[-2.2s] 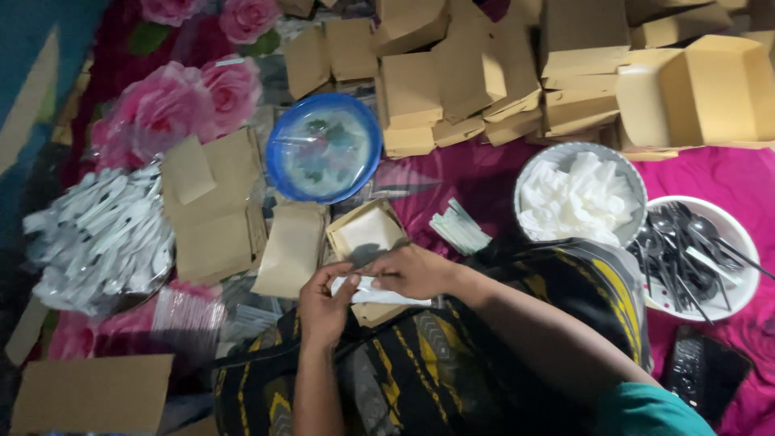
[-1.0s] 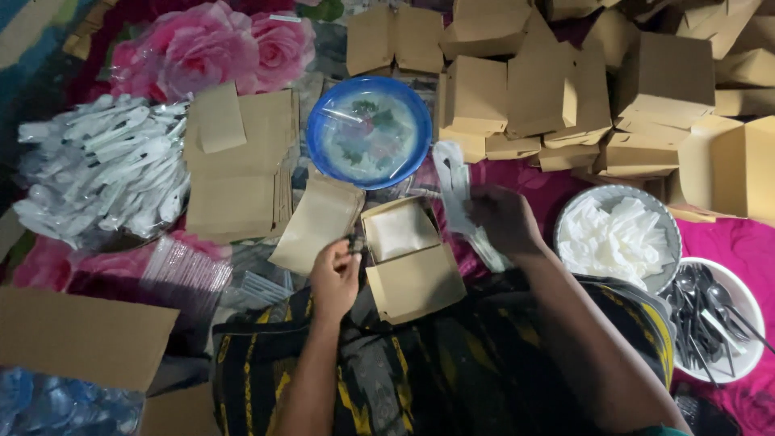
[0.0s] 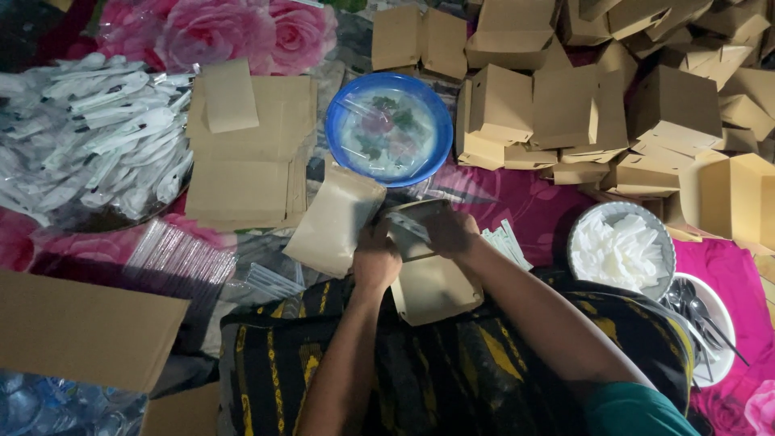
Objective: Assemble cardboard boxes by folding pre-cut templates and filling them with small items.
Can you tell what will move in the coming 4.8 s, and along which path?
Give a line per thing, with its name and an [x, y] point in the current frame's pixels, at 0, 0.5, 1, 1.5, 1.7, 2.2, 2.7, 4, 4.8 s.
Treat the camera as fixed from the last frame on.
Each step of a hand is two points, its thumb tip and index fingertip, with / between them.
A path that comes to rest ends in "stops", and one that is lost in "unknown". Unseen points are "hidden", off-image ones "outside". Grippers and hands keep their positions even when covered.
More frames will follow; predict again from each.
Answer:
left hand: [382, 240]/[386, 233] [392, 239]/[388, 231] [395, 245]/[391, 217] [393, 250]/[396, 212] [397, 250]/[397, 215] [398, 242]/[395, 215] [396, 244]/[395, 216] stops
right hand: [436, 238]/[430, 215] [425, 227]/[419, 220] [428, 215]/[422, 205] [439, 214]/[449, 195] [445, 217]/[451, 201] [444, 216]/[450, 213] [443, 216]/[447, 216] [418, 228]/[413, 218] [409, 234]/[408, 219]

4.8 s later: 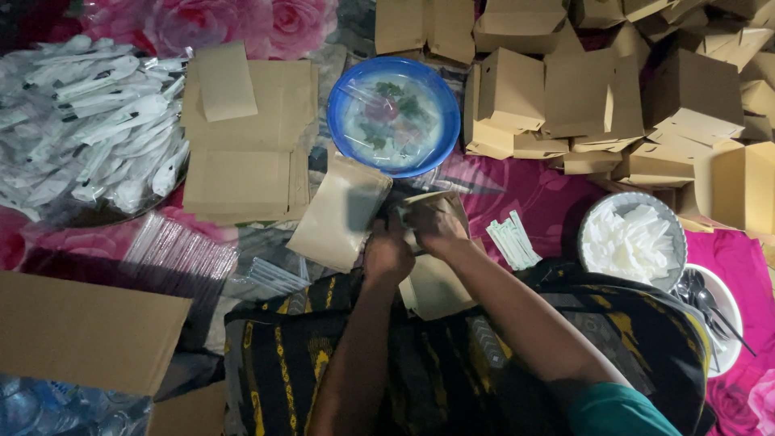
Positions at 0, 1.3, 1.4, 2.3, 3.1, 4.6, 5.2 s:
plastic-wrapped spoon and napkin packet: [408, 218] [444, 228] [444, 228] [444, 228] [444, 228] hidden hidden
brown cardboard clamshell box: [430, 259] [444, 253] [444, 253] [456, 263] [454, 249] [443, 255] [451, 257]
left hand: [399, 241]/[394, 213] [381, 238]/[381, 227] [366, 248]/[366, 239] [418, 293]/[414, 268] [425, 280]/[419, 250] [420, 268]/[396, 238] [430, 267]/[419, 238]
right hand: [412, 227]/[411, 211] [523, 261]/[514, 255] [514, 260]/[496, 247] [508, 286]/[497, 256] [507, 285]/[487, 244] [482, 257]/[481, 226] [488, 254]/[479, 222]

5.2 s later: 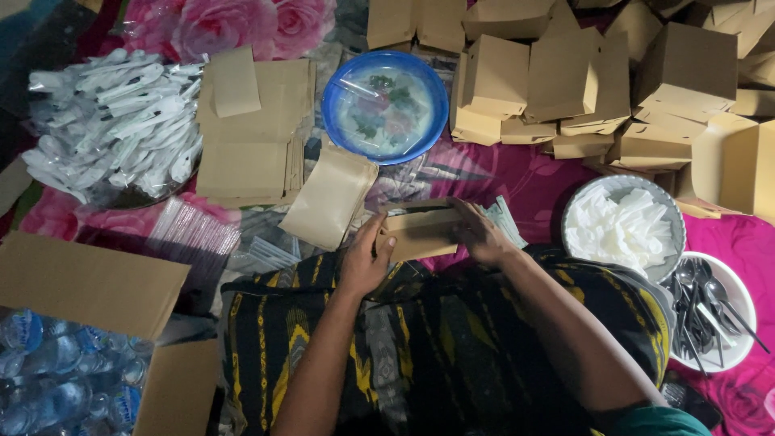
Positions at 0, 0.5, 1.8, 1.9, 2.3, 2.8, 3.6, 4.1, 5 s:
brown cardboard clamshell box: [420, 231] [419, 233] [422, 237] [422, 238] [420, 238] [418, 247] [442, 252] [449, 251] [573, 86]
left hand: [393, 237]/[386, 212] [392, 236]/[384, 213] [396, 244]/[390, 224] [396, 243]/[388, 222] [387, 241]/[377, 215] [389, 238]/[382, 213] [391, 242]/[393, 231] [394, 243]/[390, 229] [448, 141]/[459, 111]
right hand: [455, 229]/[448, 198] [454, 233]/[446, 204] [456, 235]/[458, 211] [454, 235]/[454, 209] [451, 228]/[444, 203] [453, 228]/[437, 217] [459, 211]/[447, 208] [479, 210]/[468, 211] [614, 119]/[602, 117]

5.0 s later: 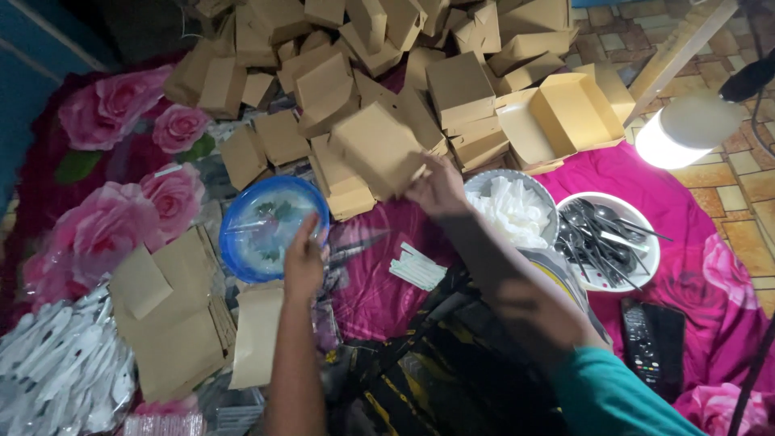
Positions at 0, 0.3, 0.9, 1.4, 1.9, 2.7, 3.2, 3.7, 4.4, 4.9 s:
brown cardboard clamshell box: [379, 149] [405, 109] [409, 100] [411, 87] [414, 90] [416, 97] stops
flat pre-cut cardboard box template: [170, 315] [170, 315] [170, 315] [170, 315] [170, 315] [170, 315] [170, 315] [170, 315] [155, 305] [20, 366]
left hand: [311, 244]/[307, 216] [352, 401]/[355, 369] [341, 424]/[347, 411] [340, 426]/[346, 412] [337, 422]/[345, 410] [243, 372]/[217, 392] [213, 375]/[207, 381] [205, 375]/[201, 359] [105, 366]/[117, 373] [13, 419]/outside
right hand: [423, 154]/[417, 155] [434, 122]/[435, 134] [425, 135]/[441, 131] [418, 142]/[386, 109] [410, 153]/[389, 130] [402, 291]/[398, 269] [394, 279]/[389, 264] [384, 286]/[382, 275] [385, 286]/[383, 270] [372, 289]/[361, 278]

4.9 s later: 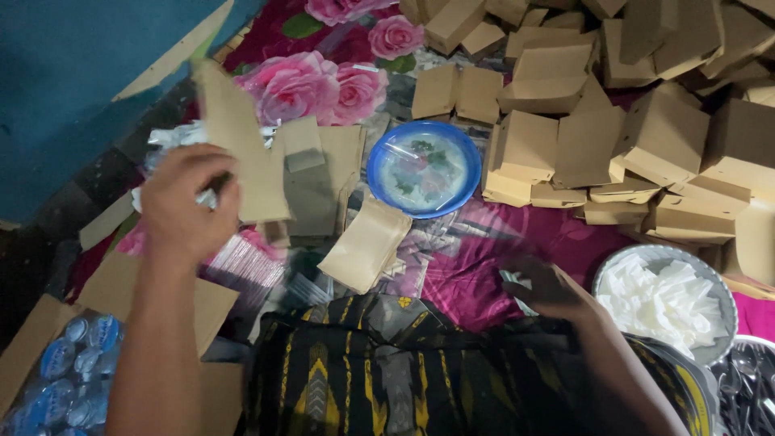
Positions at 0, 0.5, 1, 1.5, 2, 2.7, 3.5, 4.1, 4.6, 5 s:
flat pre-cut cardboard box template: [242, 151] [452, 262] [457, 258] [459, 262] [460, 253] [451, 248] [452, 246] [449, 247] [472, 224] [434, 226]
left hand: [235, 185]/[233, 164] [398, 252]/[421, 235] [422, 246]/[454, 213] [453, 238]/[468, 240] [481, 250]/[475, 234] [475, 258]/[467, 248] [470, 261]/[463, 250] [454, 259]/[436, 234] [517, 232]/[517, 221] [504, 333]/[495, 321]
right hand: [503, 281]/[495, 265] [591, 288]/[540, 219] [511, 246]/[509, 241] [499, 247]/[492, 230] [494, 244]/[489, 236] [494, 249]/[489, 248] [486, 258]/[486, 254] [484, 257]/[490, 251] [566, 242]/[524, 222] [520, 251]/[514, 202]

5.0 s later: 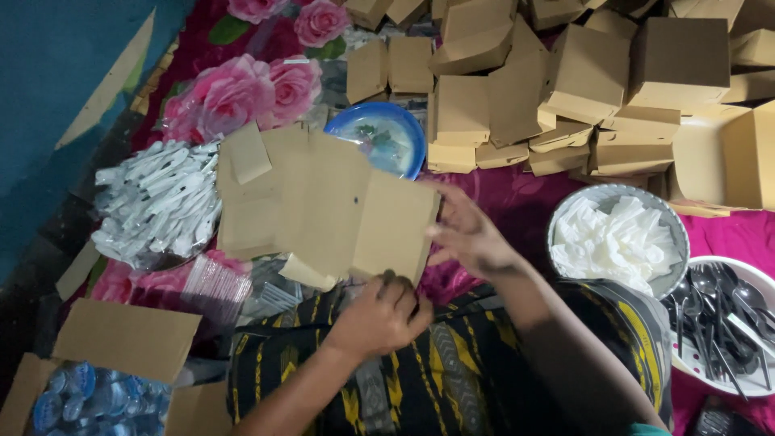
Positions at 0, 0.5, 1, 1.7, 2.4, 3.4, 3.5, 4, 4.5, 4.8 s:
flat pre-cut cardboard box template: [357, 218] [340, 244] [336, 233] [346, 233] [357, 236] [359, 233] [358, 233] [356, 232] stops
left hand: [431, 311]/[422, 300] [363, 257]/[358, 219] [379, 233]/[384, 231] [403, 258]/[407, 249] [414, 275]/[414, 271] [416, 280]/[408, 266] [415, 279]/[408, 266] stops
right hand: [424, 230]/[421, 180] [393, 257]/[394, 236] [394, 249]/[388, 240] [405, 255]/[406, 255] [425, 271]/[421, 263] [417, 272]/[425, 247] [415, 272]/[424, 248] [417, 270]/[427, 249] [420, 268]/[415, 251] [410, 276]/[415, 257]

